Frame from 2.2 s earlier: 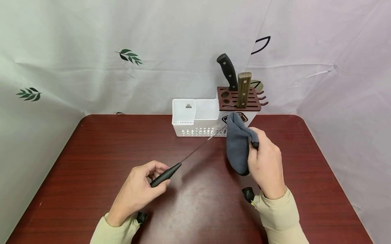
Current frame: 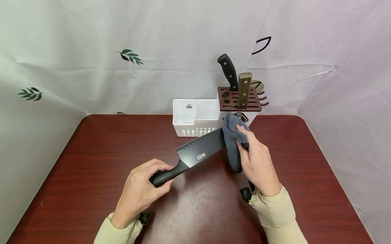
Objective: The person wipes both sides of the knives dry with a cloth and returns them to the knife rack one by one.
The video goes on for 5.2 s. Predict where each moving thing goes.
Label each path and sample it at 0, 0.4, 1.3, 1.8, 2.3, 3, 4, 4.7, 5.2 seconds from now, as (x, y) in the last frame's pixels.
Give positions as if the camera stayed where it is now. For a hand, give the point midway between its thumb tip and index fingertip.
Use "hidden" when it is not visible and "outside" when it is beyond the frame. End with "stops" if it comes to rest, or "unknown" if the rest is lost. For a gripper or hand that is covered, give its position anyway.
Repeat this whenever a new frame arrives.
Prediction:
black cleaver knife: (191, 156) (191, 156) (189, 159) (180, 171) (178, 166) (192, 156) (194, 158) (185, 167) (184, 162)
blue-gray cloth: (233, 140) (232, 137) (217, 144) (204, 153) (204, 153) (220, 141) (230, 138) (208, 150) (209, 152)
right hand: (236, 134) (229, 138) (204, 159) (193, 169) (200, 168) (217, 149) (222, 143) (197, 162) (203, 161)

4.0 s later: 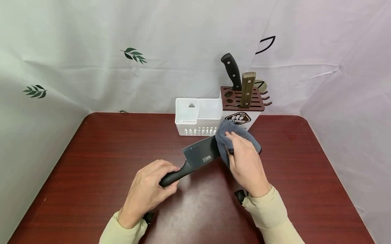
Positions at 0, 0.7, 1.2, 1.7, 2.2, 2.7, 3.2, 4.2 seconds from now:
black cleaver knife: (197, 157) (188, 165) (187, 161) (190, 157) (186, 154) (171, 131) (175, 105) hidden
blue-gray cloth: (232, 138) (211, 149) (212, 151) (228, 144) (240, 149) (257, 151) (282, 145) hidden
left hand: (173, 177) (174, 177) (170, 177) (162, 178) (151, 175) (131, 151) (134, 114) unknown
right hand: (224, 142) (200, 161) (205, 160) (223, 147) (245, 141) (264, 138) (288, 132) unknown

